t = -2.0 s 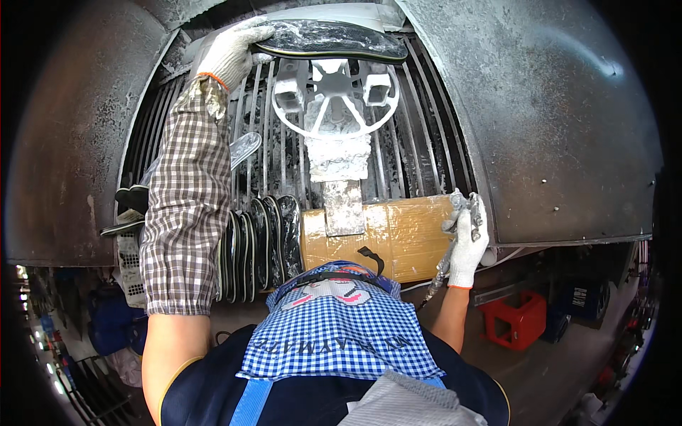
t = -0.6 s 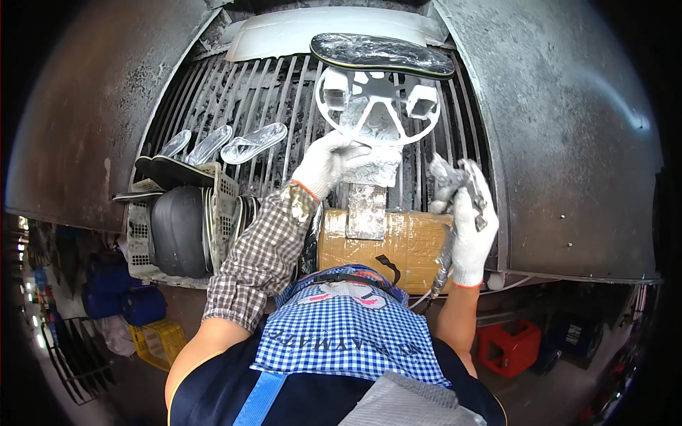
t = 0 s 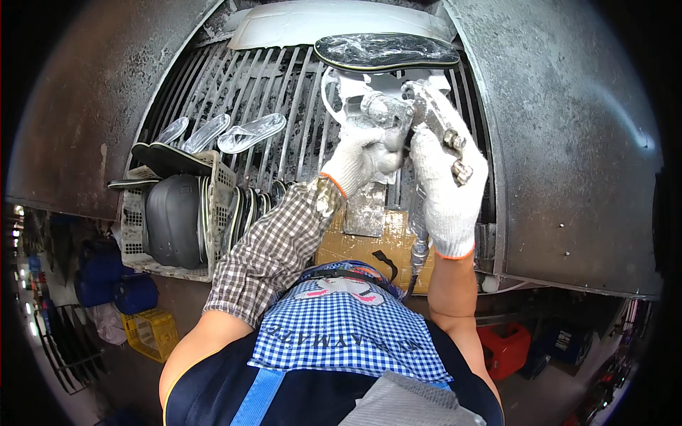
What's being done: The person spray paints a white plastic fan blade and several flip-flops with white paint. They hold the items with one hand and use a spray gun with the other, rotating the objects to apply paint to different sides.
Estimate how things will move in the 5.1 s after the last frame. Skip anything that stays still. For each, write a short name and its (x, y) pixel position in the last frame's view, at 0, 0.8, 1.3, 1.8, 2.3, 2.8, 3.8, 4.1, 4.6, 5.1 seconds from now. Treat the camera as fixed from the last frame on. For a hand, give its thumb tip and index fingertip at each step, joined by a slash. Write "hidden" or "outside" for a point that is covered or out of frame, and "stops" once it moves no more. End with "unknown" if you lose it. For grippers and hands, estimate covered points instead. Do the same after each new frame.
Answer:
paint-covered spray gun: (426, 119) (469, 126) (477, 136) (506, 139) (509, 155) (522, 173) (507, 173) (480, 159) (498, 148) (451, 135)
left hand: (380, 129)/(390, 124) (377, 134)/(388, 132) (375, 131)/(387, 135) (363, 130)/(378, 130) (340, 122)/(354, 124) (312, 111)/(323, 114) (319, 114)/(337, 120) (294, 96)/(320, 105) (287, 81)/(308, 92) (316, 109)/(347, 120)
right hand: (413, 139)/(425, 94) (469, 132)/(475, 105) (476, 142)/(483, 111) (511, 139)/(513, 116) (512, 163)/(516, 135) (530, 179)/(532, 154) (512, 183)/(512, 154) (479, 168)/(480, 137) (500, 152)/(504, 129) (446, 145)/(455, 111)

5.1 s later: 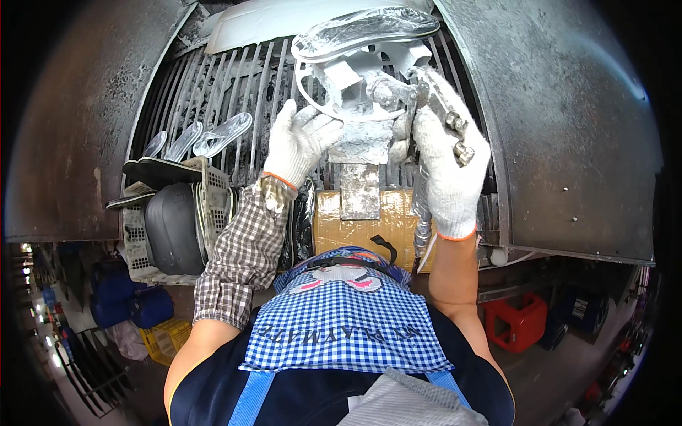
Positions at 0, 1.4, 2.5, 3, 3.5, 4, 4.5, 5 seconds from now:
paint-covered spray gun: (423, 104) (479, 104) (512, 140) (522, 149) (510, 154) (476, 134) (455, 100) (497, 99)
left hand: (288, 99)/(324, 105) (276, 95)/(306, 100) (326, 105)/(354, 106) (306, 101)/(336, 104) (276, 97)/(303, 101) (266, 99)/(291, 102) (293, 115)/(319, 121) (301, 103)/(335, 106)
right hand: (418, 116)/(425, 78) (480, 109)/(484, 83) (512, 148)/(517, 117) (526, 160)/(529, 128) (515, 166)/(515, 133) (479, 141)/(477, 111) (461, 105)/(456, 79) (507, 101)/(507, 78)

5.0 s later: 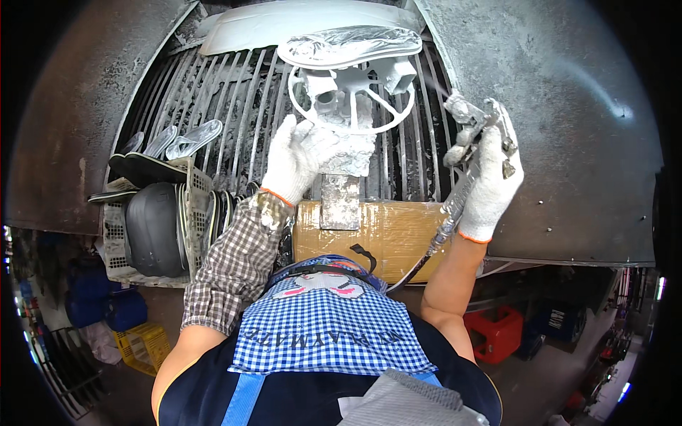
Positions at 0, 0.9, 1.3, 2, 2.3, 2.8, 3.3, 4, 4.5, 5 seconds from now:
paint-covered spray gun: (482, 126) (454, 163) (433, 199) (432, 215) (429, 213) (432, 217) (429, 220) (429, 219) (387, 208) (364, 208)
plastic-wrapped black flip-flop sole: (350, 46) (358, 46) (355, 42) (212, 85) (246, 138) (246, 133) (236, 132) stops
plastic-wrapped black flip-flop sole: (284, 222) (284, 222) (284, 222) (284, 222) (284, 222) (284, 222) (286, 226) (326, 193) (345, 175) (362, 177)
left hand: (289, 114)/(321, 118) (314, 112)/(314, 105) (363, 50)/(366, 57) (203, 90)/(205, 80) (240, 143)/(240, 135) (235, 132)/(253, 135) (284, 202)/(283, 185) (316, 166)/(323, 143) (311, 174)/(320, 152) (318, 181)/(330, 159)
right hand: (491, 129)/(494, 106) (456, 172)/(463, 141) (432, 202)/(440, 179) (434, 217)/(436, 199) (433, 214)/(440, 195) (431, 217)/(435, 199) (430, 220)/(435, 202) (427, 221)/(438, 199) (368, 212)/(386, 175) (349, 218)/(369, 175)

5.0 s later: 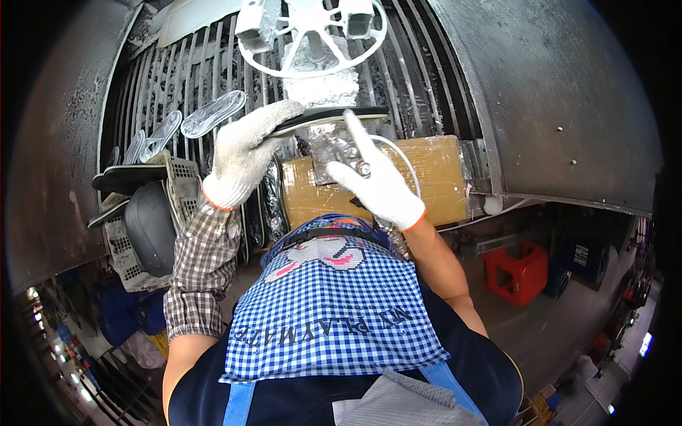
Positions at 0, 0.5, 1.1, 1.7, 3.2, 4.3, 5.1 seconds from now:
paint-covered spray gun: (350, 154) (367, 138) hidden hidden hidden hidden (450, 145)
plastic-wrapped black flip-flop sole: (328, 117) (290, 130) (241, 138) (256, 130) (269, 112) (199, 35) outside
left hand: (287, 135)/(295, 107) (290, 132)/(298, 104) (271, 118)/(264, 97) (287, 118)/(284, 90) (304, 110)/(303, 100) (247, 14)/outside outside
right hand: (332, 169)/(349, 116) (368, 147)/(378, 106) (368, 109)/(372, 77) (332, 124)/(329, 84) (324, 139)/(336, 95) (451, 136)/(468, 108) (437, 153)/(456, 132)

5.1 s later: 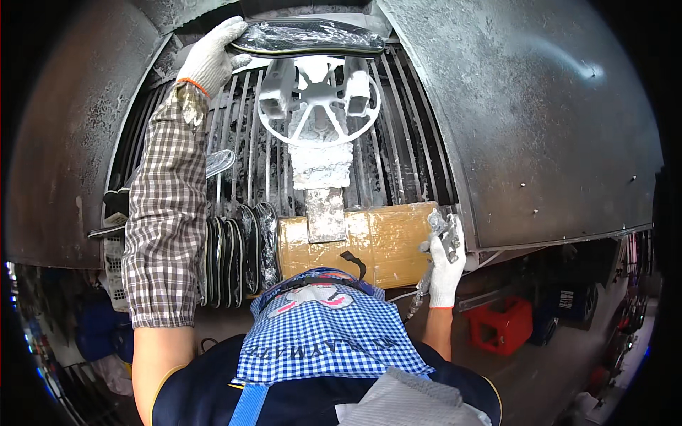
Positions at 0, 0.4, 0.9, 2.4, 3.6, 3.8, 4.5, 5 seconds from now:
paint-covered spray gun: (444, 232) (439, 230) (434, 230) (357, 114) (405, 109) (419, 109) (432, 127) (462, 138)
plastic-wrapped black flip-flop sole: (309, 36) (313, 52) (316, 56) (311, 59) (312, 60) (313, 61) (323, 58) (328, 59)
left hand: (240, 23)/(243, 18) (253, 32)/(258, 31) (249, 40)/(259, 38) (332, 136)/(343, 135) (324, 136)/(337, 138) (320, 136)/(335, 139) (290, 140)/(302, 146) (269, 137)/(285, 140)
right hand: (434, 239)/(450, 220) (429, 238)/(445, 218) (424, 237)/(440, 216) (355, 127)/(360, 88) (404, 113)/(405, 90) (421, 111)/(421, 89) (433, 132)/(436, 107) (464, 140)/(468, 118)

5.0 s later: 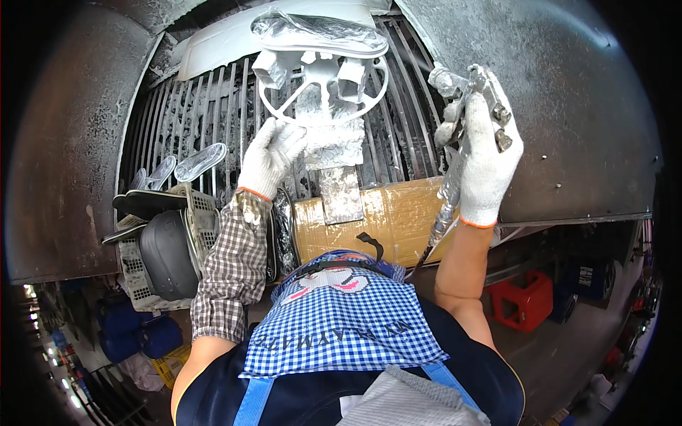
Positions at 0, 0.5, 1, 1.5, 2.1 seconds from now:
paint-covered spray gun: (471, 96) (467, 113) (435, 107) (413, 89) (397, 100)
left hand: (267, 121)/(285, 123) (263, 116)/(281, 120) (270, 124)/(305, 122) (250, 119)/(281, 117) (236, 114)/(266, 110)
right hand: (474, 97)/(476, 73) (473, 121)/(471, 90) (442, 110)/(436, 81) (415, 99)/(411, 74) (399, 110)/(396, 76)

